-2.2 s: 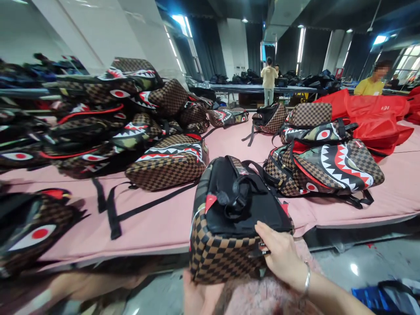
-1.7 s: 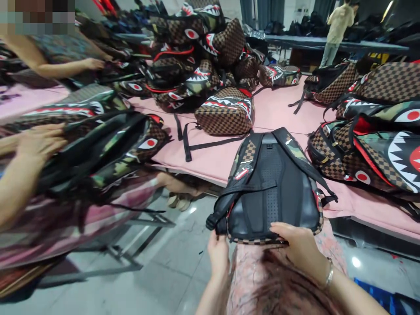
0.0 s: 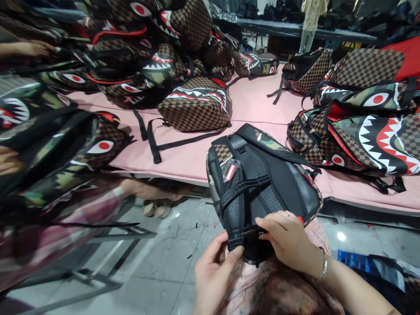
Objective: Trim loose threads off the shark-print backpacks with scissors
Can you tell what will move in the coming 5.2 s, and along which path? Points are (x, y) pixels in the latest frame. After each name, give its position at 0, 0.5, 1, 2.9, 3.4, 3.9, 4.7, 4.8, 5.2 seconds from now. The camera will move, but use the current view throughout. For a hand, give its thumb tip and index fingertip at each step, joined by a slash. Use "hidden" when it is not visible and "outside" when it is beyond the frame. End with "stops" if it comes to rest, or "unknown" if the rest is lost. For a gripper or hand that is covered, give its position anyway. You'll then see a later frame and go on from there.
small black thread scissors: (255, 231) (255, 226) (255, 230) (240, 170) (226, 178) (215, 204) (214, 208) (213, 208) (217, 205)
right hand: (265, 233)/(254, 225) (264, 228)/(255, 224) (259, 231)/(251, 229) (228, 169)/(241, 178) (222, 181)/(226, 184) (225, 205)/(221, 203) (220, 210)/(216, 208) (219, 211)/(214, 209) (227, 203)/(223, 202)

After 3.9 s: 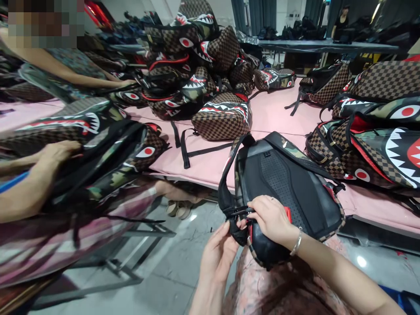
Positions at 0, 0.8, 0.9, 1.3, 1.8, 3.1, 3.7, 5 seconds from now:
small black thread scissors: (241, 211) (241, 215) (240, 214) (244, 212) (242, 214) (272, 210) (270, 204) (256, 192)
left hand: (232, 225)/(234, 220) (237, 224)/(237, 220) (237, 224)/(237, 221) (237, 224)/(238, 221) (240, 222)/(241, 220) (257, 224)/(242, 212) (256, 230)/(245, 219) (242, 216)/(244, 218)
right hand: (251, 213)/(247, 210) (247, 217)/(242, 215) (246, 218)/(241, 216) (254, 211)/(249, 210) (251, 213)/(245, 211) (261, 210)/(260, 209) (257, 203)/(262, 212) (255, 197)/(259, 200)

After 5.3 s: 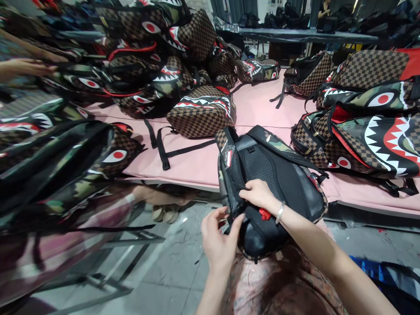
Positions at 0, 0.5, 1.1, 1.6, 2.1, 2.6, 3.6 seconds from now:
small black thread scissors: (241, 192) (242, 190) (248, 191) (250, 192) (253, 192) (254, 195) (257, 211)
left hand: (237, 216)/(227, 210) (233, 217)/(233, 218) (235, 218)/(233, 217) (234, 218)/(231, 208) (235, 222)/(232, 210) (241, 219)/(236, 207) (238, 225)/(230, 216)
right hand: (242, 194)/(250, 200) (231, 191)/(246, 202) (236, 191)/(244, 196) (237, 192)/(245, 195) (240, 192)/(250, 196) (240, 193)/(248, 198) (254, 214)/(256, 210)

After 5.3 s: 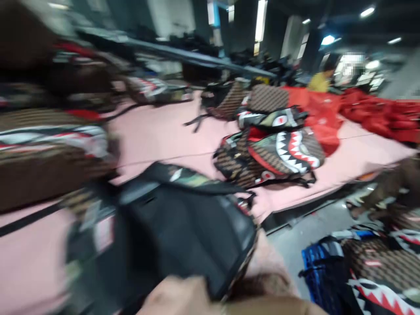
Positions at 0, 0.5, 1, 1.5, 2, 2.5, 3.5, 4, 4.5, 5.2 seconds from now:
checkered shark-print backpack with black padded back: hidden hidden (185, 234) (182, 245) (186, 242) (185, 241) (173, 239) (180, 238) (188, 237) (190, 242)
small black thread scissors: hidden hidden (189, 288) (193, 297) (199, 276) (197, 274) (186, 282) (192, 281) (199, 279) (188, 296)

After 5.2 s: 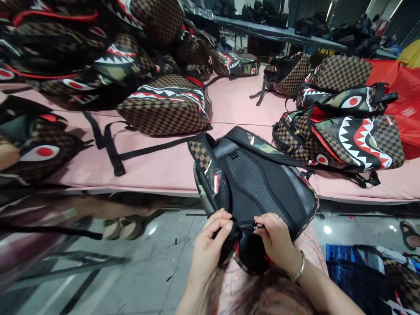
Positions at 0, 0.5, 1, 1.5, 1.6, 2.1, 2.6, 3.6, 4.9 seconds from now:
small black thread scissors: (252, 226) (254, 225) (263, 219) (255, 217) (257, 219) (252, 241) (242, 259) (243, 241) (241, 246)
left hand: (231, 224)/(231, 230) (234, 223)/(235, 229) (236, 225)/(238, 230) (236, 242)/(233, 232) (236, 244)/(232, 237) (228, 260)/(223, 261) (231, 265)/(228, 260) (234, 257)/(227, 253) (232, 255)/(225, 253)
right hand: (257, 227)/(252, 224) (260, 227)/(255, 223) (258, 226)/(255, 219) (244, 228)/(249, 230) (244, 229)/(248, 231) (239, 245)/(240, 251) (238, 258)/(231, 264) (236, 242)/(235, 246) (245, 247)/(243, 246)

